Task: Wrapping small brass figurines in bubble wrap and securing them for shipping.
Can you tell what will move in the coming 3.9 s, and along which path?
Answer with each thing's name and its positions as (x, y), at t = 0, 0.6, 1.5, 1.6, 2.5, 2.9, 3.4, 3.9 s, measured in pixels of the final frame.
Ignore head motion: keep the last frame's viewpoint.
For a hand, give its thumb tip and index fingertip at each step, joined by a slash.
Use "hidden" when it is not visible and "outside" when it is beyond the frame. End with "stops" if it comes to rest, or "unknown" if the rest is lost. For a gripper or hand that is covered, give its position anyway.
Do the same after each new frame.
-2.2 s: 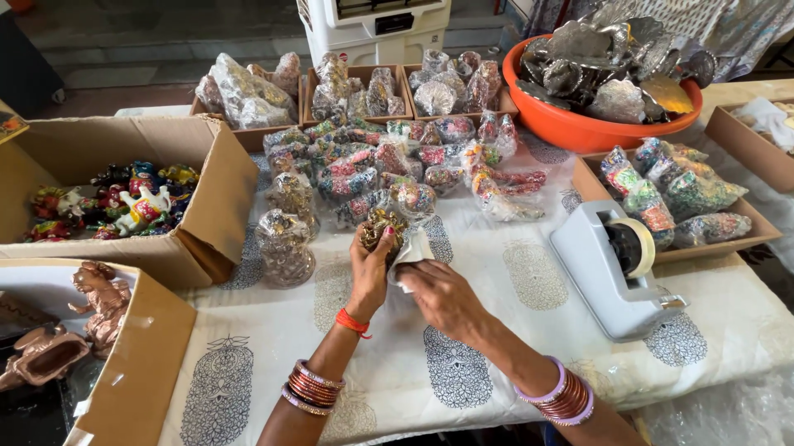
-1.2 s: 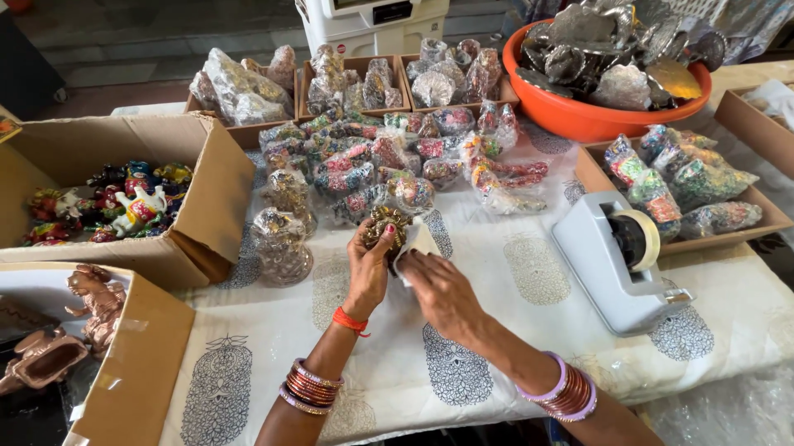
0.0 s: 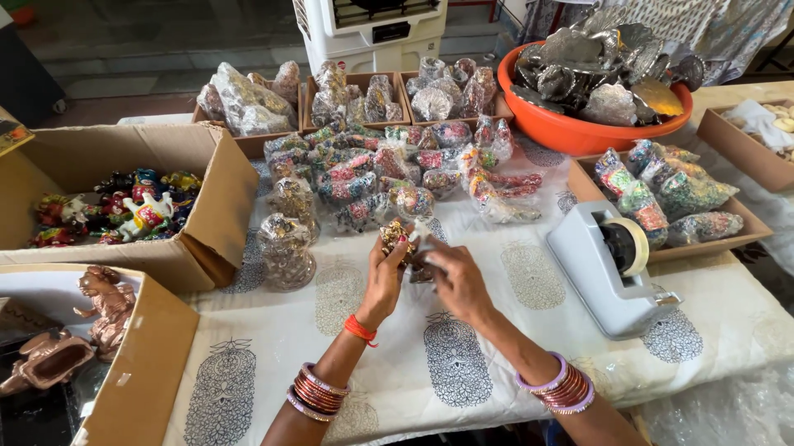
small brass figurine: (402, 247) (395, 248) (425, 291) (429, 292) (404, 262) (414, 277) (419, 284) (427, 271)
white wiping cloth: (421, 235) (433, 267) (430, 253) (433, 248) (426, 253) (430, 259) (457, 254) (437, 236)
left hand: (402, 241)/(399, 220) (390, 236)/(390, 221) (405, 243)/(436, 243) (408, 242)/(444, 250) (381, 223)/(425, 224) (401, 233)/(435, 245) (431, 283)/(443, 245) (432, 266)/(432, 245)
right hand: (433, 270)/(422, 250) (444, 256)/(434, 243) (426, 278)/(416, 263) (429, 277)/(419, 262) (429, 274)/(420, 262) (433, 266)/(424, 254) (470, 236)/(468, 234) (454, 248)/(440, 231)

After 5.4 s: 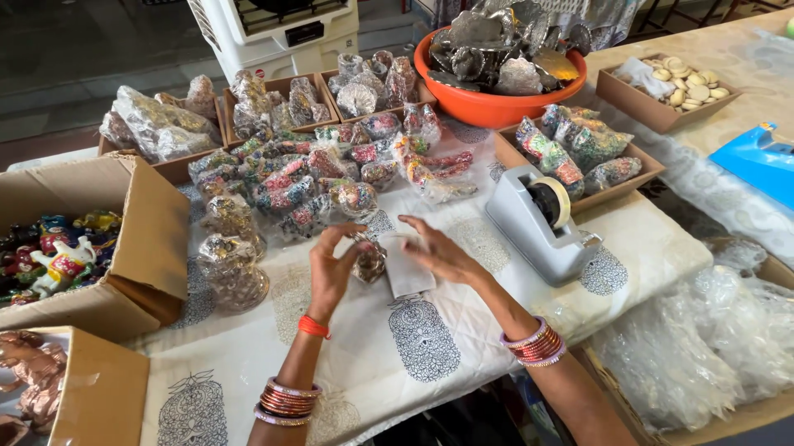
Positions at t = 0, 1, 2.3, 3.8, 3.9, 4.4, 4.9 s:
white wiping cloth: (408, 266) (368, 222) (363, 221) (369, 219) (367, 217) (363, 231) (366, 242)
left hand: (369, 248)/(364, 229) (334, 213)/(379, 203) (335, 224)/(387, 229) (329, 221)/(369, 219) stops
right hand: (407, 239)/(408, 223) (392, 248)/(367, 227) (365, 235)/(362, 225) (373, 232)/(371, 223) (373, 230)/(371, 220) (372, 244)/(370, 235) (375, 250)/(377, 240)

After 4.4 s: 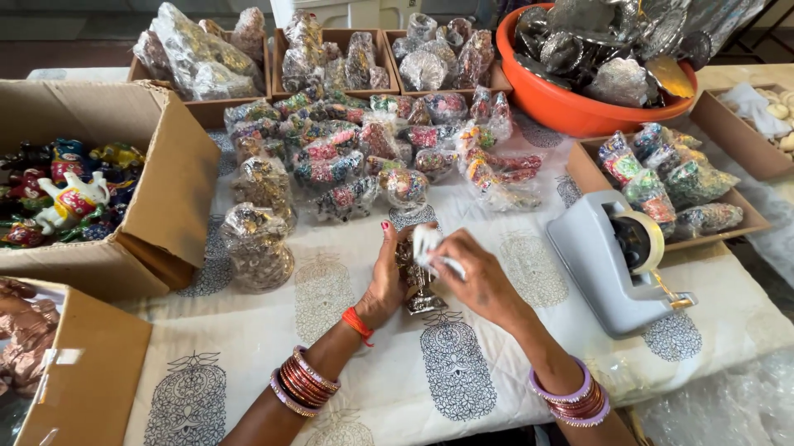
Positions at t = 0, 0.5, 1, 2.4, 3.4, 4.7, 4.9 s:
small brass figurine: (417, 273) (417, 270) (421, 274) (432, 278) stops
white wiping cloth: (429, 248) (430, 261) (425, 266) (422, 264) (460, 227) (452, 232) (448, 237)
left hand: (385, 224)/(424, 228) (389, 224)/(434, 227) (392, 226)/(434, 228) (393, 226)/(451, 229) (401, 233)/(450, 235) (411, 229)/(453, 234) (406, 227)/(447, 235)
right hand: (437, 265)/(437, 255) (439, 272)/(443, 262) (432, 281)/(437, 269) (424, 283)/(426, 275) (451, 250)/(453, 242) (455, 252)/(455, 245) (446, 265)/(447, 258)

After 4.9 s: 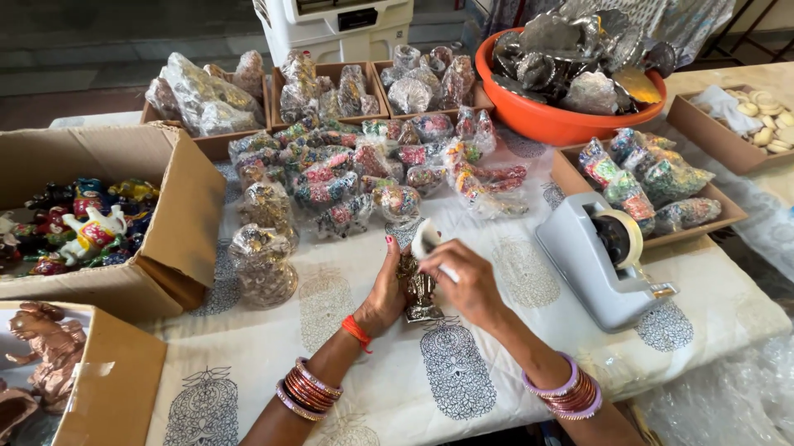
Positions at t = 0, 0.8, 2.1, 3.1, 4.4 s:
small brass figurine: (419, 284) (411, 276) (413, 269) (408, 257) (415, 274)
white wiping cloth: (427, 242) (437, 242) (443, 273) (432, 247) (408, 279)
left hand: (389, 236)/(430, 242) (382, 234)/(420, 239) (402, 245)/(401, 238) (392, 242)/(404, 235) (383, 250)/(410, 249)
right hand: (427, 267)/(427, 261) (433, 264)/(433, 251) (425, 277)/(425, 251) (434, 263)/(433, 236) (429, 282)/(415, 280)

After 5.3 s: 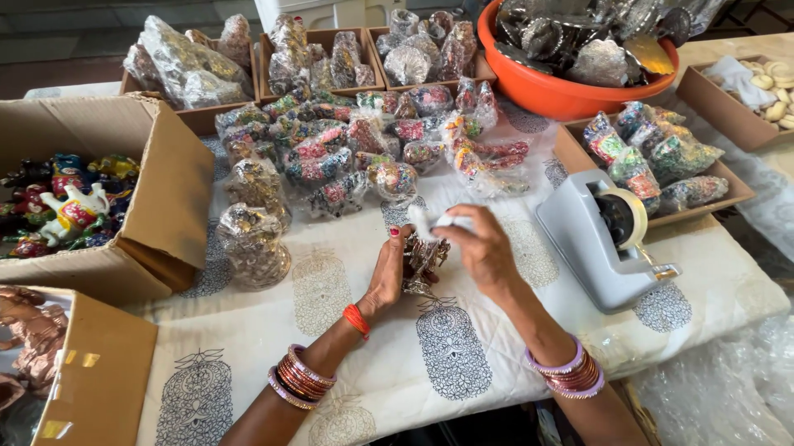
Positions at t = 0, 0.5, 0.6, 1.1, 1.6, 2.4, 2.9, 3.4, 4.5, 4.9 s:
small brass figurine: (421, 260) (415, 257) (410, 255) (408, 249) (407, 251) (412, 250) (416, 249) (416, 260) (426, 263) (425, 263)
white wiping cloth: (426, 223) (429, 226) (417, 248) (410, 258) (414, 249) (409, 263) (404, 265) (419, 235) (422, 231) (423, 228)
left hand: (393, 225)/(424, 244) (380, 224)/(417, 229) (377, 224)/(414, 229) (371, 221)/(405, 225) (373, 223)/(397, 226) (389, 227)/(411, 236) (387, 228)/(401, 227) (380, 225)/(389, 222) (395, 236)/(424, 234) (394, 237)/(430, 244)
right hand: (454, 241)/(435, 236) (460, 236)/(440, 237) (451, 254)/(431, 258) (444, 263)/(426, 268) (452, 258)/(429, 259) (448, 265)/(425, 268) (439, 268)/(419, 272) (446, 249)/(428, 248) (447, 252)/(425, 245) (448, 247)/(431, 239)

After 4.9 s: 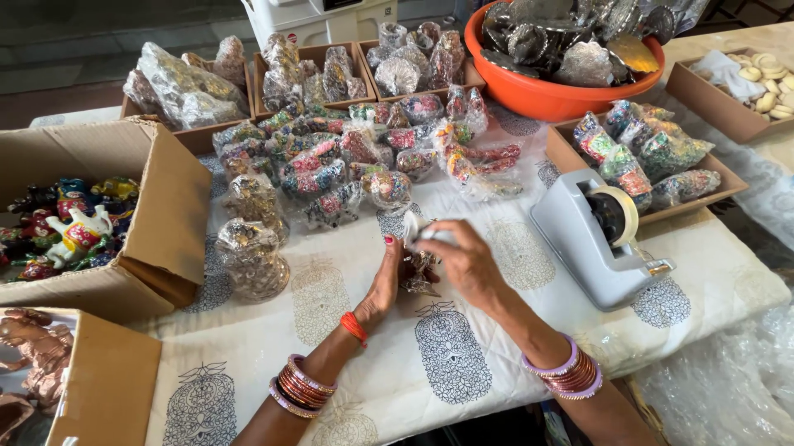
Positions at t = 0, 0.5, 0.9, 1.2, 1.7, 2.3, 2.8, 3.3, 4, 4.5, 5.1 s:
small brass figurine: (419, 265) (419, 263) (417, 263) (418, 259) (413, 257) (400, 245) (402, 244) (400, 246) (403, 244) stops
white wiping cloth: (414, 230) (411, 243) (410, 242) (420, 222) (420, 236) (423, 250) (411, 255) (416, 256) (404, 257) (416, 259) (412, 252)
left hand: (387, 241)/(424, 246) (385, 236)/(399, 233) (386, 237)/(420, 244) (384, 232)/(421, 238) (386, 228)/(418, 232) (371, 231)/(391, 248) (375, 232)/(388, 227) (373, 230)/(394, 232) (378, 227)/(396, 242) (381, 227)/(399, 241) (383, 228)/(402, 243)
right hand: (440, 249)/(422, 242) (437, 252)/(419, 253) (443, 253)/(421, 249) (449, 240)/(429, 236) (444, 251)/(430, 245) (438, 260)/(425, 256) (431, 264)/(419, 257) (436, 261)/(423, 257) (430, 264)/(415, 259) (426, 269)/(412, 268) (434, 258)/(415, 250)

